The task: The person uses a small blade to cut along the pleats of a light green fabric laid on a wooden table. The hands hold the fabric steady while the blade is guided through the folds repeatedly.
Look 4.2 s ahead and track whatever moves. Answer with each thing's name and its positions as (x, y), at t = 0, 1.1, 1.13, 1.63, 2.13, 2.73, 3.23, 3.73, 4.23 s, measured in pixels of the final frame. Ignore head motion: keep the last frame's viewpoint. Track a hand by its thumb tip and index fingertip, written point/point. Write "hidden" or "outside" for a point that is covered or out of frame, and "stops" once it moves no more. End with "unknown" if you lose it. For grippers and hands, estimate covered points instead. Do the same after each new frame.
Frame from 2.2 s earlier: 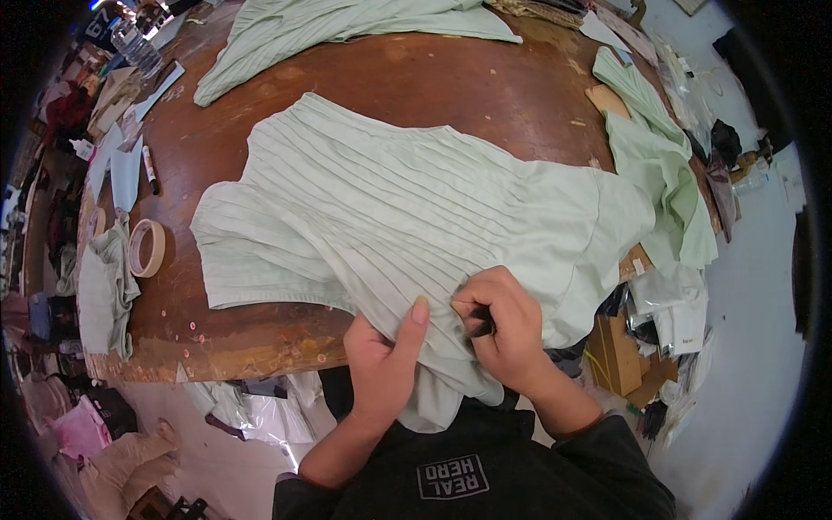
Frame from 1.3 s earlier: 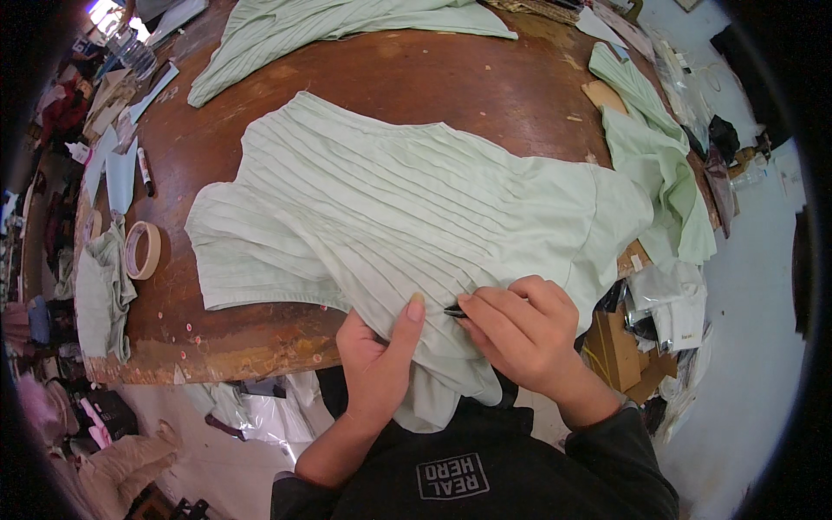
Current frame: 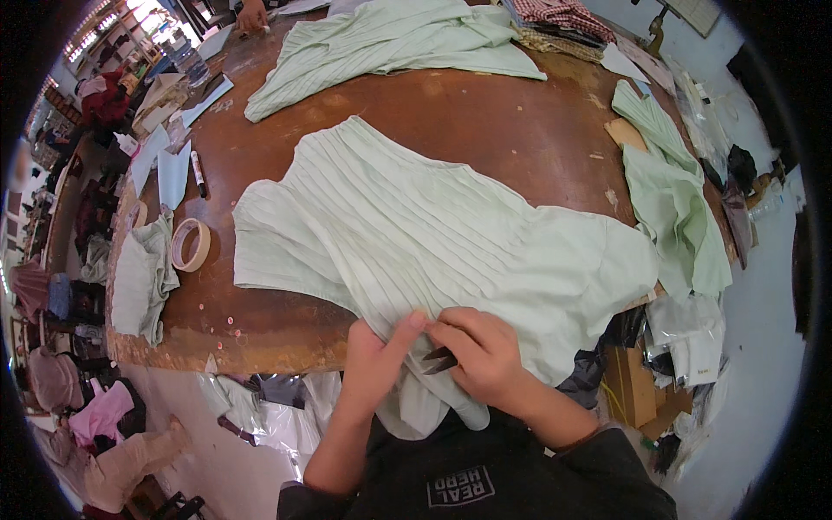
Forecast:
small black thread snips: (441, 360) (479, 340) (483, 338) (483, 334) (469, 339) (463, 358) (494, 323) (480, 342) (506, 319)
left hand: (413, 310)/(415, 299) (422, 315)/(423, 298) (422, 315)/(422, 298) (421, 316)/(416, 294) (421, 319)/(414, 296) (425, 319)/(418, 296) (432, 319)/(422, 296) (437, 319)/(433, 303) (441, 313)/(437, 299)
right hand: (442, 351)/(432, 329) (460, 340)/(458, 323) (461, 340)/(460, 324) (469, 350)/(474, 318) (460, 350)/(465, 329) (454, 349)/(451, 330) (477, 339)/(487, 310) (467, 346)/(468, 326) (481, 323)/(486, 309)

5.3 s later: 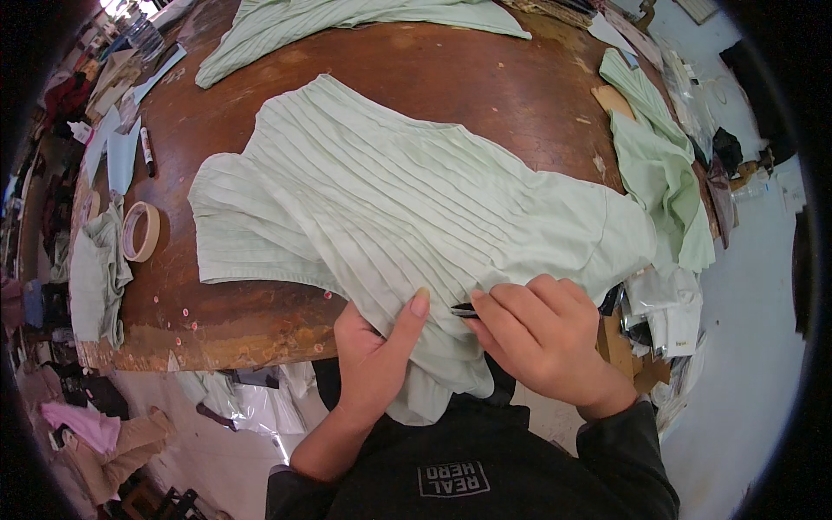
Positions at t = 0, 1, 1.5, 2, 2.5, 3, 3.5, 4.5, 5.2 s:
small black thread snips: (468, 311) (466, 327) (469, 323) (501, 300) (449, 275) (476, 307) (443, 366) (543, 285) (475, 319)
right hand: (492, 324)/(487, 299) (455, 323)/(463, 299) (458, 312)/(461, 294) (475, 296)/(474, 281) (435, 278)/(439, 253) (441, 310)/(441, 270) (454, 340)/(436, 322) (505, 279)/(516, 265) (459, 311)/(455, 294)

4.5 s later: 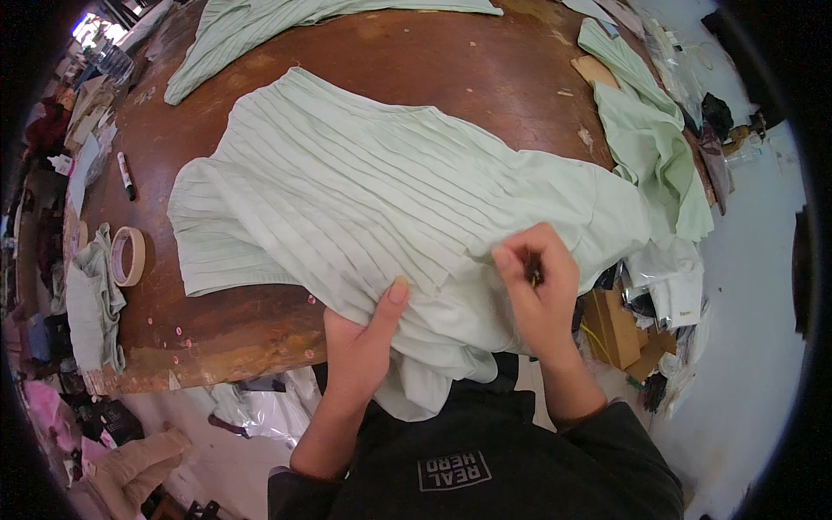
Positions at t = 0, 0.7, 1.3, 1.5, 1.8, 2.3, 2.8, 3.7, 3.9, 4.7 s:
small black thread snips: (533, 270) (464, 312) (471, 292) (457, 295) (457, 295) (450, 298) (443, 302) (521, 301) (448, 358) (443, 329)
left hand: (399, 284)/(381, 254) (414, 294)/(398, 270) (414, 292)/(389, 261) (414, 291)/(393, 264) (417, 290)/(396, 263) (416, 291)/(395, 264) (415, 292)/(396, 266) (398, 296)/(374, 261) (399, 297)/(378, 262) (402, 281)/(376, 249)
right hand: (493, 268)/(503, 252) (447, 305)/(440, 289) (469, 309)/(472, 274) (470, 309)/(466, 276) (473, 309)/(470, 278) (480, 314)/(469, 283) (483, 314)/(468, 289) (492, 282)/(487, 267) (438, 336)/(432, 314) (433, 313)/(430, 295)

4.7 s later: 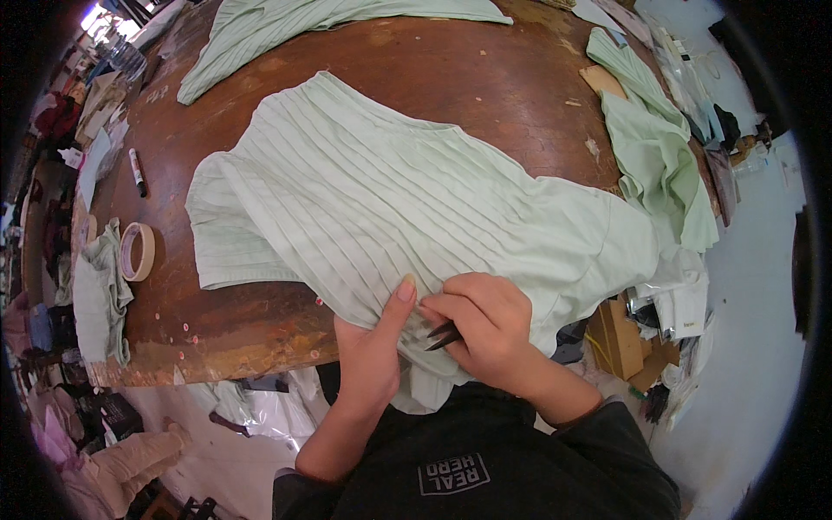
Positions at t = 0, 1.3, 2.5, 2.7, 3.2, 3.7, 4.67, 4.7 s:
small black thread snips: (446, 334) (450, 306) (471, 315) (462, 310) (492, 298) (454, 318) (491, 289) (495, 287)
left hand: (407, 285)/(382, 254) (406, 277)/(386, 249) (398, 273)/(372, 239) (399, 275)/(375, 240) (404, 274)/(379, 244) (409, 274)/(396, 253) (423, 281)/(407, 257) (423, 282)/(406, 257)
right hand: (437, 318)/(434, 300) (451, 316)/(453, 297) (445, 312)/(453, 285) (449, 317)/(440, 290) (466, 299)/(466, 280) (453, 313)/(442, 289) (466, 294)/(467, 272) (468, 297)/(472, 271)

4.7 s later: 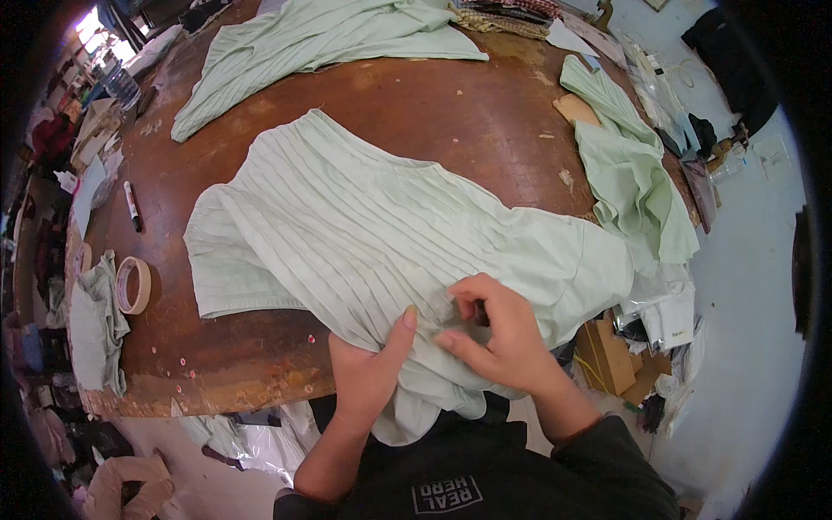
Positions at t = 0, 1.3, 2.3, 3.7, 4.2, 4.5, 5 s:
small black thread snips: (478, 313) (447, 317) (475, 314) (459, 305) (454, 310) (452, 311) (453, 368)
left hand: (411, 311)/(395, 288) (413, 310)/(388, 279) (427, 337)/(425, 305) (427, 320)/(426, 314) (428, 322)/(429, 314) (427, 325)/(429, 315) (393, 350)/(402, 338)
right hand: (454, 324)/(456, 300) (461, 329)/(460, 307) (446, 314)/(451, 308) (466, 317)/(471, 293) (466, 320)/(468, 298) (466, 321)/(468, 300) (453, 366)/(445, 344)

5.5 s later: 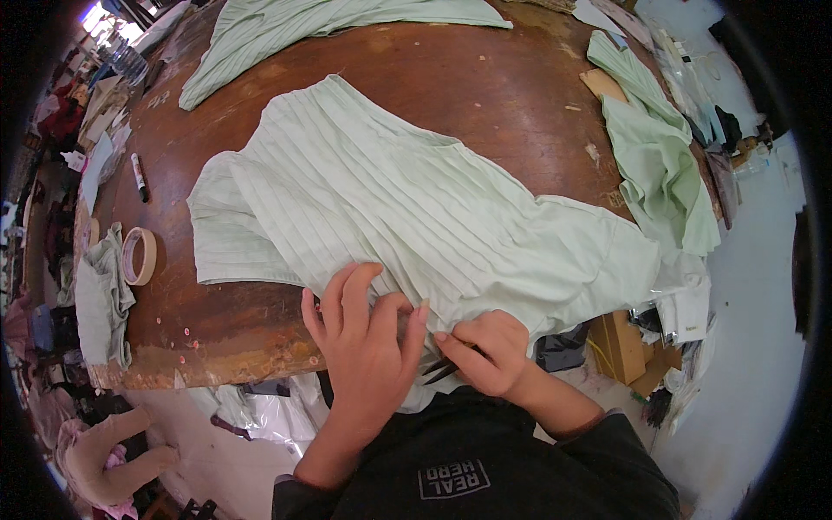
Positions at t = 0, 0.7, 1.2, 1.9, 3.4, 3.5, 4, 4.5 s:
small black thread snips: (443, 368) (466, 325) (459, 330) (470, 316) (455, 304) (451, 302) (438, 302) (466, 316)
left hand: (417, 315)/(402, 311) (374, 328)/(324, 300) (326, 301)/(315, 293) (432, 317)/(420, 294) (416, 320)/(393, 284) (415, 319)/(393, 282) (419, 320)/(399, 284) (417, 320)/(400, 282)
right hand: (445, 342)/(442, 337) (464, 328)/(460, 298) (455, 309)/(456, 294) (444, 309)/(452, 291) (445, 319)/(454, 283) (446, 318)/(452, 286) (445, 311)/(448, 290) (458, 314)/(459, 290)

